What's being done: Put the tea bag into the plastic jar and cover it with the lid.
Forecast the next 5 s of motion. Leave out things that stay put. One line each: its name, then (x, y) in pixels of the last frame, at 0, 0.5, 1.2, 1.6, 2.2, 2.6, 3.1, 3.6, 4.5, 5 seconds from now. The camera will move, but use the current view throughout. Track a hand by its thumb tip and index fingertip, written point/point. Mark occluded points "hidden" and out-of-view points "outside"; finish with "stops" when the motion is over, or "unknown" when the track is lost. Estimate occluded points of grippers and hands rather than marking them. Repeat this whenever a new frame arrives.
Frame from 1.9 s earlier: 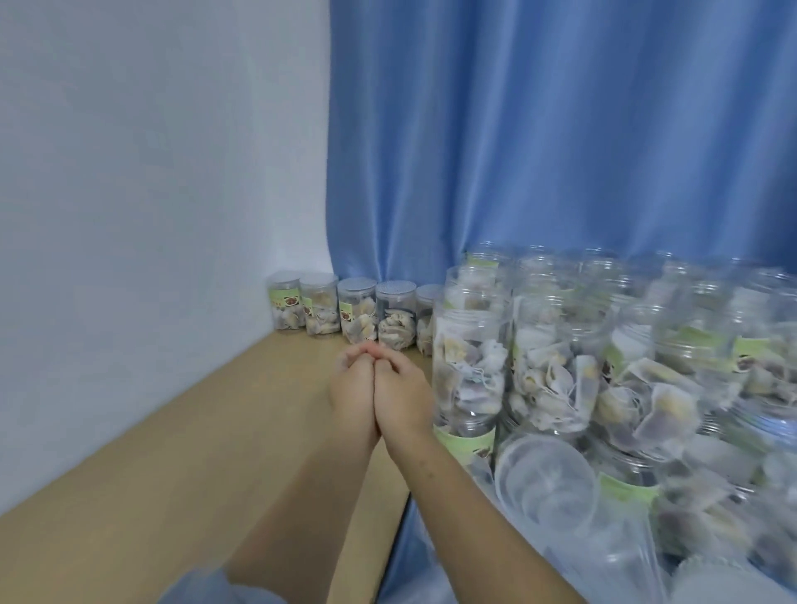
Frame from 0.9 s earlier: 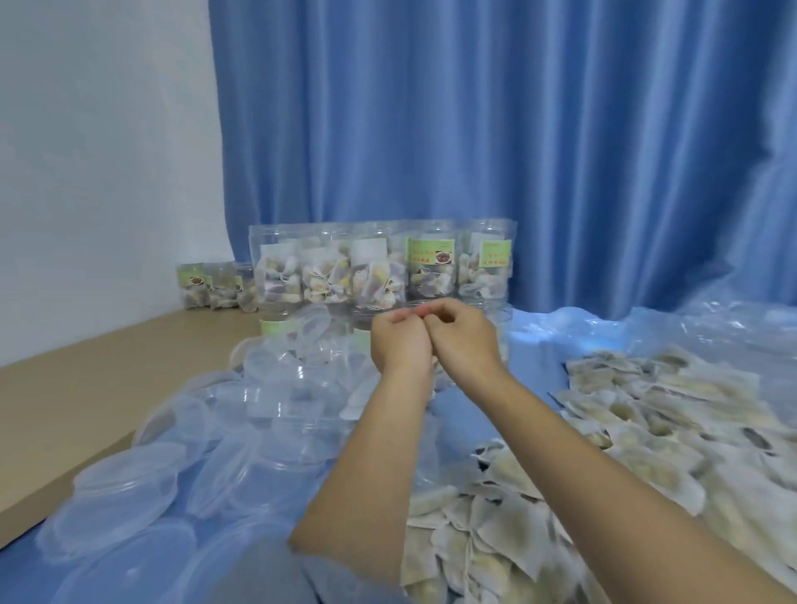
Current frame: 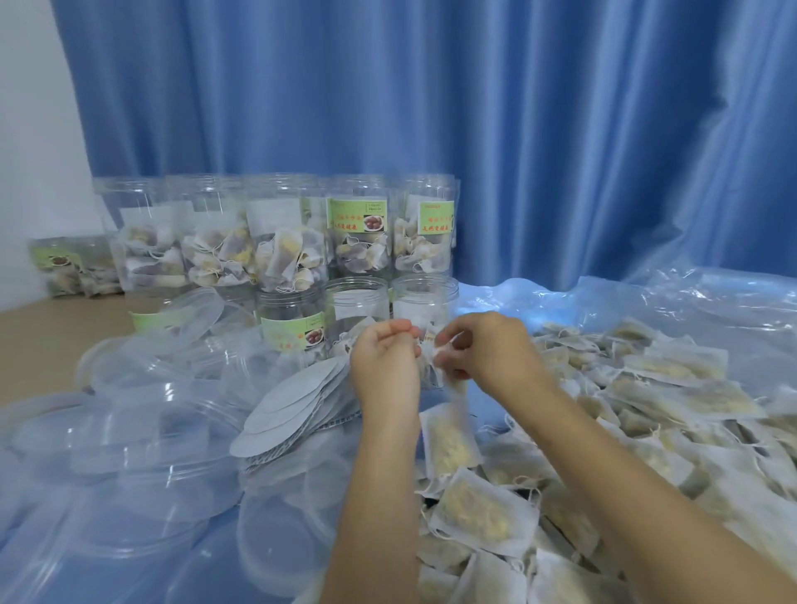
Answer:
clear plastic jar with green label: (425, 311) (424, 335) (423, 354) (423, 354) (423, 354) (423, 354) (423, 354) (423, 354) (423, 354) (413, 368)
clear plastic lid: hidden hidden hidden hidden hidden hidden (371, 486) (360, 363) (389, 283) (414, 302)
round printed seal liner: hidden hidden hidden hidden hidden hidden (357, 366) (415, 347) (391, 285) (414, 302)
left hand: (406, 343)/(413, 325) (354, 327)/(358, 310) (288, 329)/(293, 316) (279, 373)/(276, 358) (289, 378)/(279, 364) (305, 337)/(293, 319) (377, 456)/(334, 427) (345, 354)/(341, 330) (382, 280)/(388, 280) (348, 329)/(341, 322)
right hand: (443, 356)/(437, 345) (403, 304)/(414, 301) (315, 346)/(310, 326) (342, 395)/(338, 393) (308, 430)/(333, 411) (352, 354)/(334, 306) (379, 383)/(376, 380) (423, 327)/(411, 323) (355, 336)/(369, 237) (377, 326)/(379, 287)

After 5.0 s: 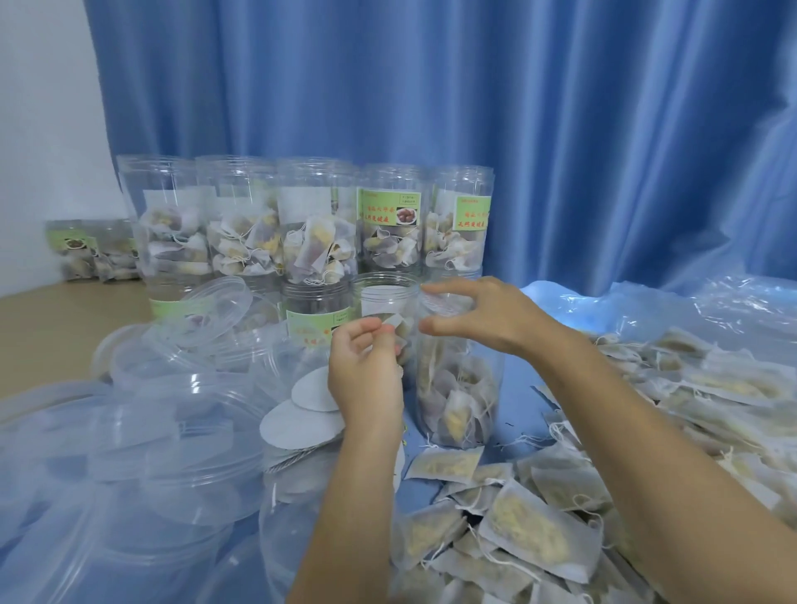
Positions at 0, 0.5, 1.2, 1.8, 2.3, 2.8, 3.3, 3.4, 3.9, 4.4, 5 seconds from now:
clear plastic jar with green label: (458, 371) (457, 348) (366, 315) (361, 327) (366, 339) (347, 327) (310, 279) (299, 271) (0, 309) outside (22, 257)
clear plastic lid: (456, 300) (462, 279) (441, 301) (437, 312) (447, 330) (417, 305) (353, 266) (335, 246) (34, 223) outside (13, 226)
round printed seal liner: (456, 300) (471, 274) hidden hidden hidden hidden (358, 242) (330, 219) outside outside hidden
left hand: (385, 326)/(379, 318) (387, 320)/(372, 307) (328, 297)/(338, 296) (311, 318)/(321, 313) (325, 326)/(330, 319) (300, 319)/(309, 317) (280, 290)/(270, 236) (302, 322)/(286, 214) outside outside outside
right hand: (416, 324)/(417, 283) (440, 305)/(433, 245) (465, 295)/(451, 230) (424, 316)/(420, 268) (446, 290)/(426, 297) (415, 323)/(416, 237) (308, 324)/(390, 191) (269, 309)/(365, 177) outside outside outside

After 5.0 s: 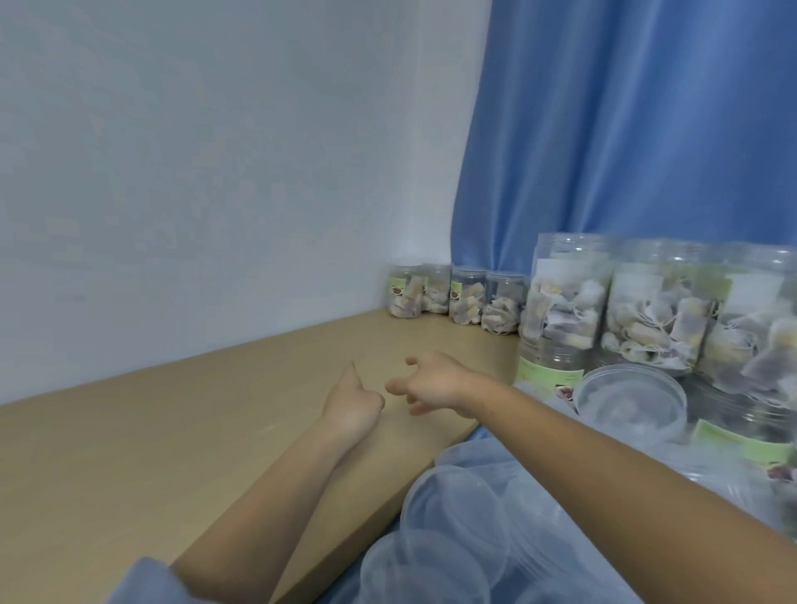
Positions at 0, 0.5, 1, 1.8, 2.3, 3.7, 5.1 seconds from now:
left hand: (376, 399)/(345, 355) (719, 407)/(697, 357) outside outside outside outside outside
right hand: (384, 384)/(404, 365) (666, 374)/(650, 370) outside outside outside outside outside

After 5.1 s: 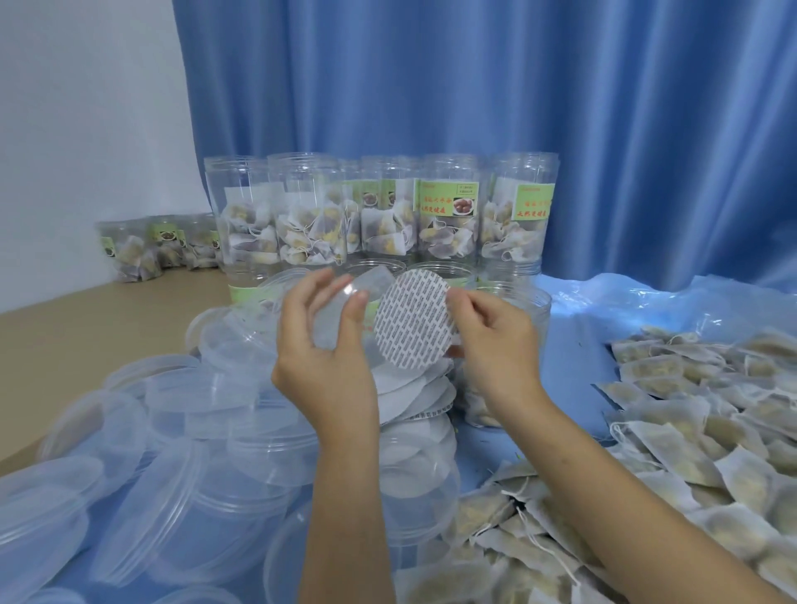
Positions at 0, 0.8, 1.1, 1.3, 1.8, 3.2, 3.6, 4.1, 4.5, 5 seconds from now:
clear plastic jar with green label: (504, 349) (504, 349) (504, 349) (504, 349) (496, 354) (413, 303) (395, 325) (403, 325) (403, 315) (443, 261)
clear plastic lid: (349, 305) (430, 276) (434, 296) (438, 295) (502, 292) (488, 289) (469, 313) (480, 311) (471, 290) (467, 244)
round printed seal liner: (413, 319) (444, 274) (448, 293) (449, 292) (497, 287) hidden hidden hidden hidden (506, 228)
left hand: (361, 288)/(332, 268) (478, 318)/(454, 278) (390, 301)/(401, 283) (418, 309)/(409, 277) (410, 309)/(418, 292) (370, 291)/(355, 285) (348, 314)/(354, 305) (357, 322)/(367, 310) (345, 314)/(361, 302) (484, 320)/(456, 206)
right hand: (451, 294)/(445, 323) (466, 264)/(455, 268) (468, 277)/(478, 245) (413, 333)/(434, 251) (462, 302)/(467, 268) (516, 265)/(492, 233) (495, 372)/(465, 269) (482, 385)/(469, 246) (474, 316)/(482, 235) (461, 281)/(534, 198)

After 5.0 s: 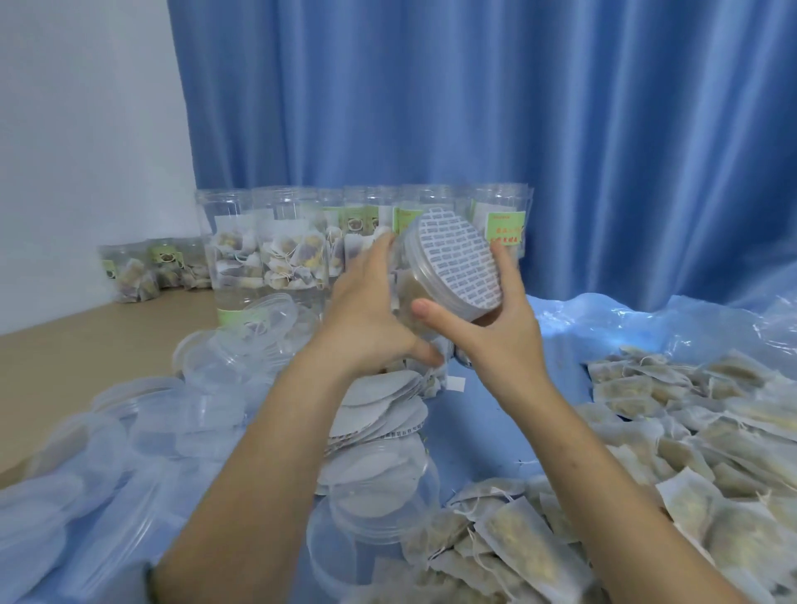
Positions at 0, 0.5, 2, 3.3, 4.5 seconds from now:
clear plastic jar with green label: (421, 284) (248, 284) (165, 270) stops
clear plastic jar with green label: (404, 327) (404, 327) (404, 327) (404, 327) (413, 348)
clear plastic lid: (452, 265) (285, 265) (162, 244) stops
round printed seal liner: (458, 260) (193, 254) (25, 229) hidden hidden
left hand: (438, 346)/(414, 239) (203, 352)/(169, 232) (71, 353)/(64, 327) (392, 338)/(394, 327) (343, 327)/(331, 315)
right hand: (410, 311)/(486, 232) (119, 327)/(223, 211) (30, 324)/(57, 304) (449, 451)/(478, 459) (431, 325)/(437, 317)

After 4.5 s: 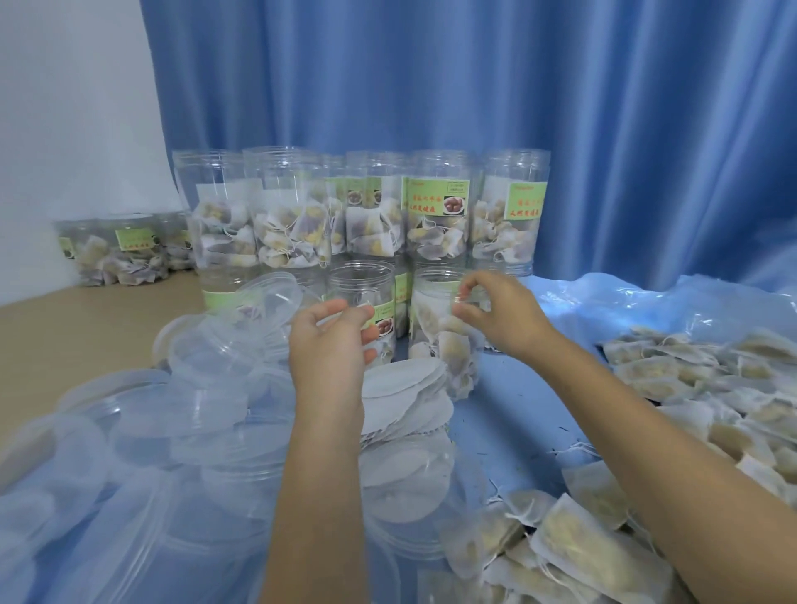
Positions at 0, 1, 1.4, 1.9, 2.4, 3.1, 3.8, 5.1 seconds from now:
clear plastic jar with green label: (445, 331) (508, 350) (508, 350) (508, 350) (508, 350) (508, 350) (505, 362) (424, 305)
clear plastic lid: hidden (332, 354) (330, 354) (349, 294) (407, 299) (488, 255) (503, 301) (490, 296)
round printed seal liner: hidden (384, 408) (380, 413) (422, 320) (407, 299) (486, 255) (501, 300) hidden
left hand: (365, 308)/(349, 295) (325, 349)/(286, 327) (347, 350)/(324, 338) (292, 288)/(306, 289) (354, 269)/(371, 272) (412, 266)/(418, 272) (396, 282)/(401, 280) (351, 290)/(332, 279)
right hand: (452, 306)/(459, 297) (405, 375)/(398, 369) (394, 392)/(399, 401) (464, 300)/(442, 304) (436, 292)/(409, 303) (449, 280)/(449, 228) (472, 330)/(462, 277) (459, 369)/(464, 232)

